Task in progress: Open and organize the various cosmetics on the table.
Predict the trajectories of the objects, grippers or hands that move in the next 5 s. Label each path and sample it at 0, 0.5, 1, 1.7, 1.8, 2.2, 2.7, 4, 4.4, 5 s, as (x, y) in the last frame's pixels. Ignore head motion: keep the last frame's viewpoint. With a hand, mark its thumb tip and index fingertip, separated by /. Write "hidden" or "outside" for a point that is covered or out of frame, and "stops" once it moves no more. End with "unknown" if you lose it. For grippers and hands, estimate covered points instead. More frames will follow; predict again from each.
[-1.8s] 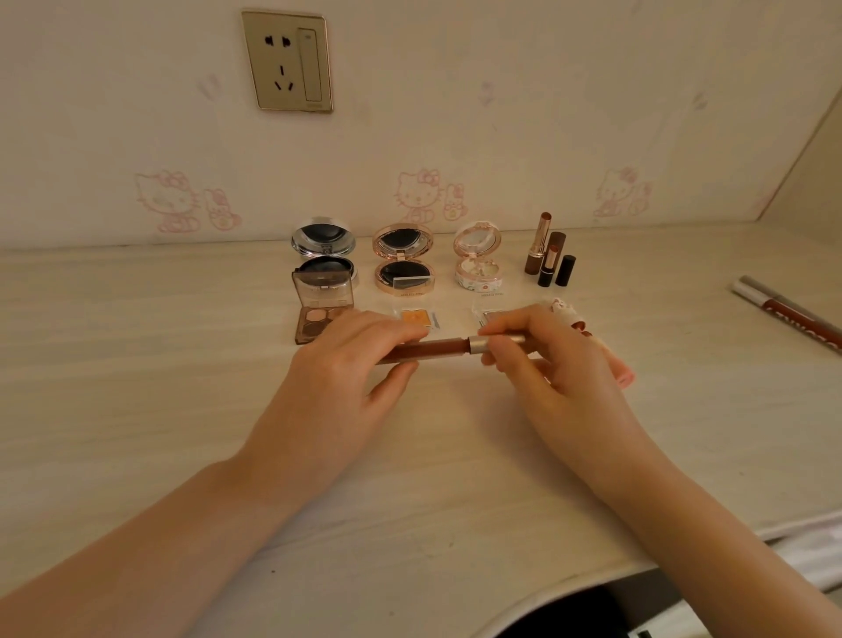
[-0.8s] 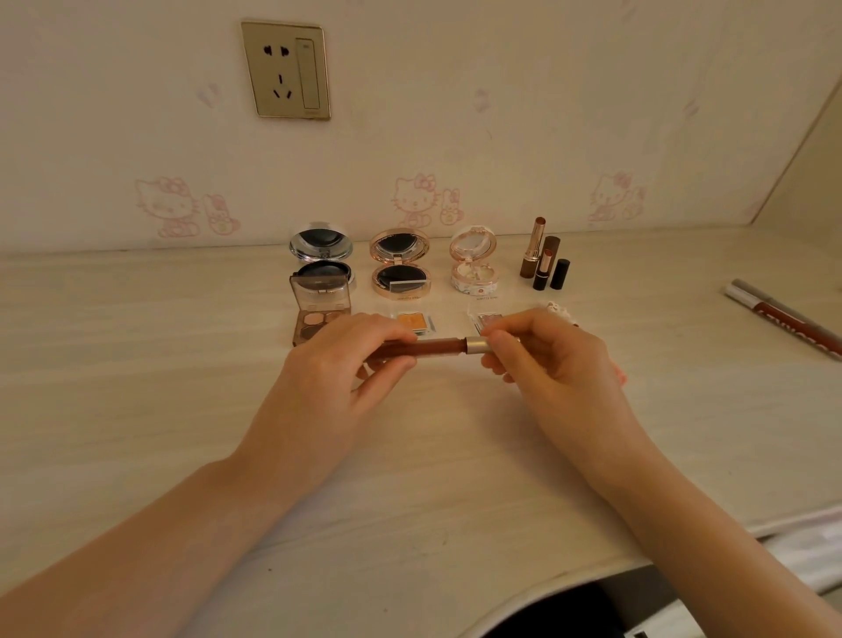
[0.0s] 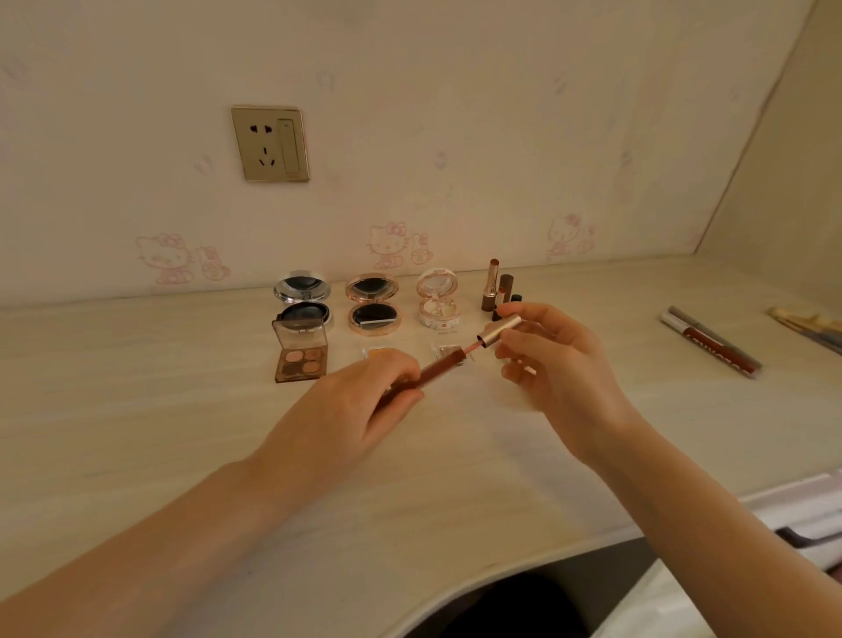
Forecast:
brown lip gloss with gold cap: (445, 363) (550, 370) (581, 374) (539, 367) (539, 366) (548, 355) (557, 382) stops
red lettered lip gloss with silver cap: (707, 343) (707, 343) (707, 343) (707, 343) (707, 343) (707, 343) (708, 344) (657, 330) (567, 328) (424, 327)
left hand: (424, 395)/(420, 381) (561, 425)/(578, 397) (634, 437)/(617, 375) (600, 420)/(580, 407) (600, 419)/(578, 405) (619, 412)/(600, 393) (696, 347)/(684, 337) (636, 307)/(618, 283) (546, 290)/(534, 287) (436, 333)/(438, 316)
right hand: (501, 339)/(492, 313) (580, 309)/(572, 288) (563, 310)/(554, 297) (511, 333)/(509, 328) (513, 329)/(509, 325) (599, 323)/(583, 316) (755, 349)/(739, 341) (719, 352)/(712, 340) (619, 376)/(610, 352) (461, 396)/(457, 378)

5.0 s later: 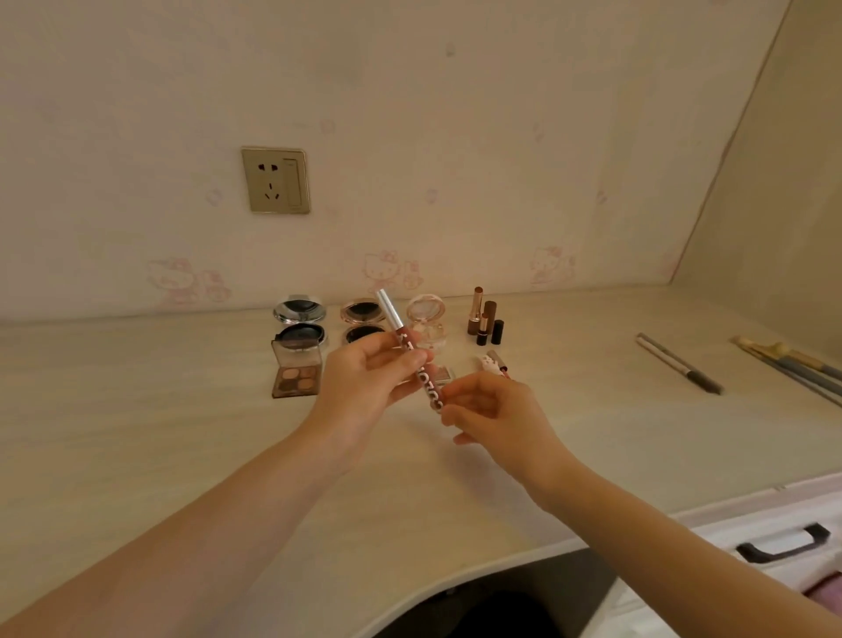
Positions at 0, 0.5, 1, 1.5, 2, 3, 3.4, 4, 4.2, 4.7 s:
red lettered lip gloss with silver cap: (410, 349) (392, 372) (399, 404) (402, 401) (401, 399) (405, 400) (407, 399) (407, 399) (408, 399) (416, 391)
left hand: (420, 354)/(421, 338) (402, 383)/(407, 359) (397, 417)/(395, 394) (399, 413)/(402, 397) (395, 411)/(398, 388) (395, 412)/(399, 389) (396, 412)/(399, 390) (397, 413)/(399, 389) (396, 413)/(400, 389) (400, 403)/(402, 382)
right hand: (441, 411)/(438, 396) (432, 374)/(423, 372) (433, 387)/(428, 391) (429, 407)/(429, 387) (435, 387)/(434, 374) (438, 387)/(433, 382) (441, 385)/(435, 393) (443, 381)/(434, 392) (438, 402)/(436, 378) (463, 378)/(455, 363)

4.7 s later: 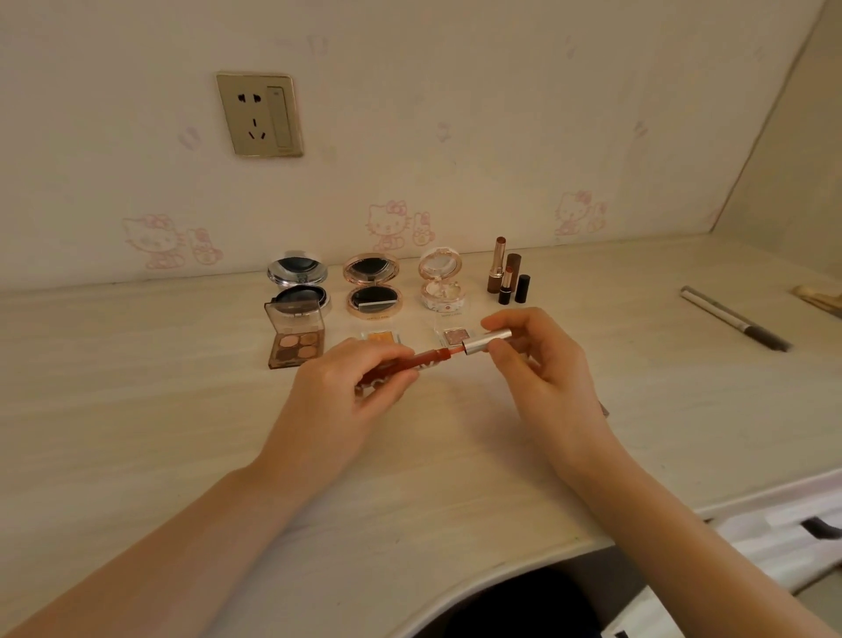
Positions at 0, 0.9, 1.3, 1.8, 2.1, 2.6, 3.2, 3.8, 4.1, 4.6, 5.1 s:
red lettered lip gloss with silver cap: (433, 357) (603, 356) (612, 370) (570, 362) (562, 358) (580, 357) (573, 332) stops
white eyeliner pen: (725, 316) (725, 316) (725, 316) (725, 316) (725, 316) (725, 316) (725, 316) (725, 316) (723, 315) (734, 327) (732, 335)
left hand: (417, 371)/(419, 346) (675, 399)/(659, 365) (680, 428)/(648, 377) (644, 403)/(614, 362) (641, 400)/(621, 355) (650, 401)/(627, 349) (705, 347)/(695, 331) (692, 298)/(672, 272) (687, 296)/(681, 279) (703, 320)/(720, 314) (722, 327)/(726, 328)
right hand: (492, 340)/(482, 321) (614, 263)/(600, 264) (594, 286)/(591, 293) (534, 299)/(537, 305) (522, 302)/(524, 307) (554, 288)/(547, 292) (742, 348)/(718, 343) (767, 323)/(762, 314) (761, 326)/(756, 323) (761, 330)/(758, 332) (756, 337)/(751, 333)

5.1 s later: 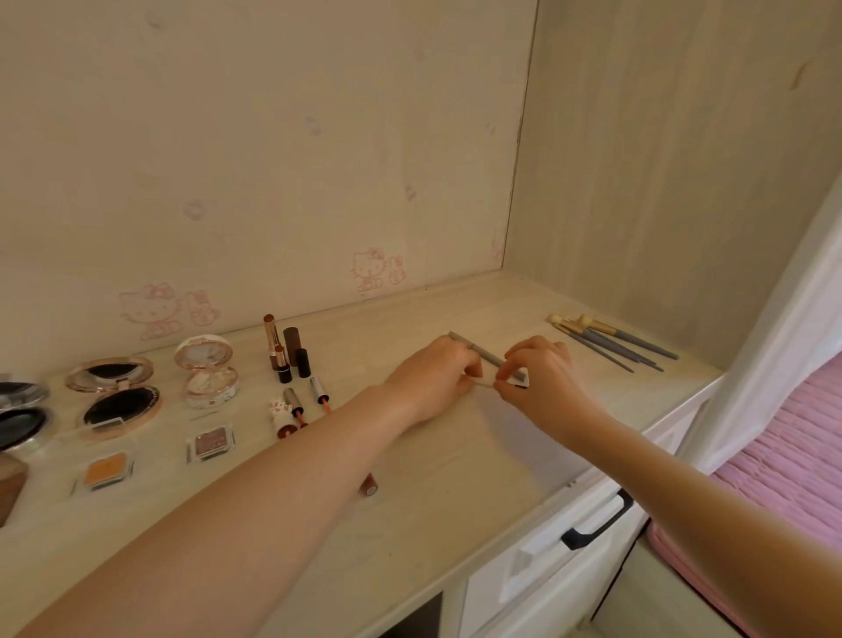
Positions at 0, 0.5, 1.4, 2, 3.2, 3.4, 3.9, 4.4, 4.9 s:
white eyeliner pen: (482, 381) (360, 381) (128, 514) hidden (109, 477) (156, 457) (332, 402) (376, 416) (365, 426)
dark eyeliner cap: (505, 385) (406, 379) (194, 496) (177, 514) (247, 440) (290, 414) (399, 408) (414, 405) (406, 414)
left hand: (472, 375)/(479, 374) (340, 381)/(357, 368) (138, 522)/(146, 512) (140, 540)/(156, 514) (106, 488)/(117, 450) (160, 461)/(158, 446) (336, 407)/(350, 408) (404, 398)/(388, 382) (390, 423)/(382, 397)
right hand: (497, 381)/(496, 376) (406, 372)/(398, 384) (185, 509)/(167, 487) (157, 525)/(160, 505) (231, 460)/(220, 420) (272, 431)/(258, 391) (392, 413)/(383, 392) (407, 401)/(405, 391) (413, 408)/(391, 391)

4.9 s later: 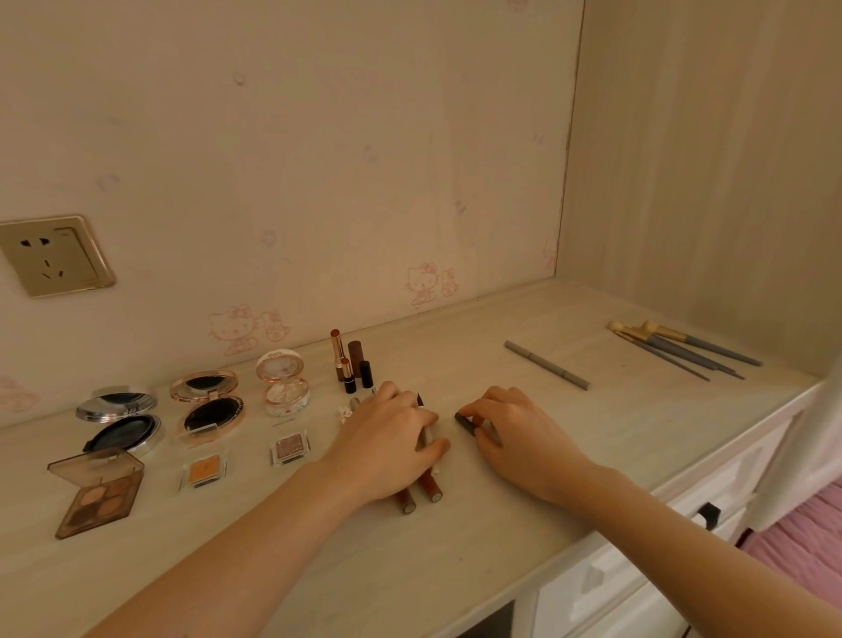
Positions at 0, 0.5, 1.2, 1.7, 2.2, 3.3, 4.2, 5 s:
white eyeliner pen: (428, 434) (417, 437) (407, 427) stops
dark eyeliner cap: (466, 424) (438, 423) hidden hidden (437, 428) stops
gray eyebrow pencil: (546, 364) (546, 364) (542, 362) (546, 368) (535, 378) (334, 433) (218, 503) (202, 509)
gray eyebrow pencil cap: (579, 383) (579, 383) hidden hidden hidden (379, 430) (262, 506) (287, 494)
left hand: (453, 431)/(442, 406) (439, 414)/(421, 406) (485, 374)/(484, 364) (516, 353)/(517, 326) (493, 368)/(505, 358) (301, 454)/(310, 438) (233, 510)/(231, 514) (212, 516)/(227, 508)
right hand: (474, 417)/(451, 400) (442, 422)/(426, 408) (557, 369)/(544, 352) (575, 369)/(569, 366) (576, 373)/(567, 376) (369, 430)/(357, 425) (261, 513)/(265, 493) (290, 500)/(282, 477)

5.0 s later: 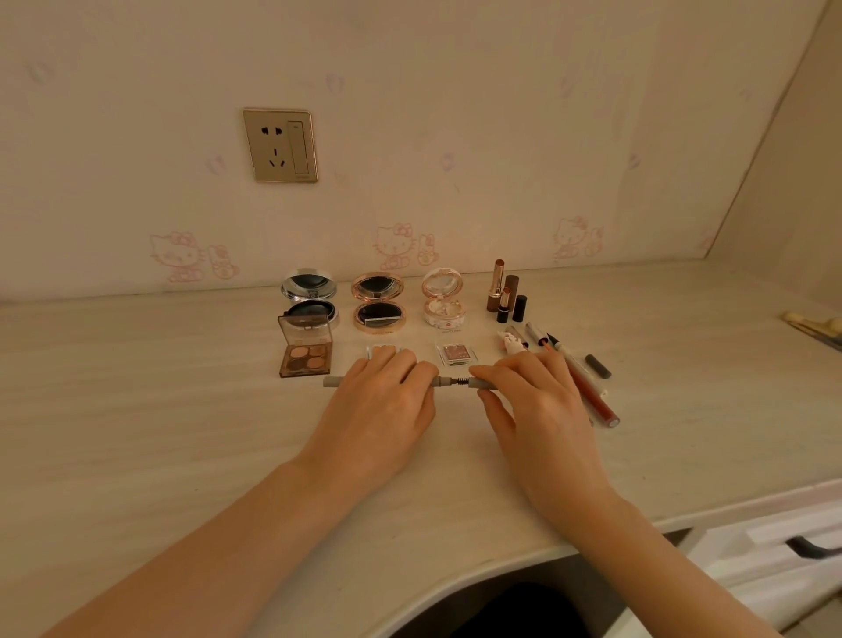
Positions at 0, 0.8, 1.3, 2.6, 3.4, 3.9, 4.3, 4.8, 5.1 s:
gray eyebrow pencil: (395, 381) (449, 350) (537, 374) hidden (614, 372) (611, 372) (611, 350) stops
gray eyebrow pencil cap: (482, 383) (525, 357) (603, 346) (667, 374) (623, 375) (613, 374) (605, 372) (595, 371) (595, 371)
left hand: (427, 383)/(427, 383) (468, 349)/(459, 328) (560, 337)/(565, 326) (674, 366)/(663, 357) (648, 385)/(636, 369) (644, 379)/(630, 371) (684, 349)/(684, 347) (810, 353)/(813, 345) outside
right hand: (483, 389)/(479, 368) (523, 360)/(516, 342) (607, 347)/(606, 329) (688, 368)/(667, 353) (644, 367)/(623, 357) (643, 359)/(619, 347) (728, 349)/(706, 337) outside outside

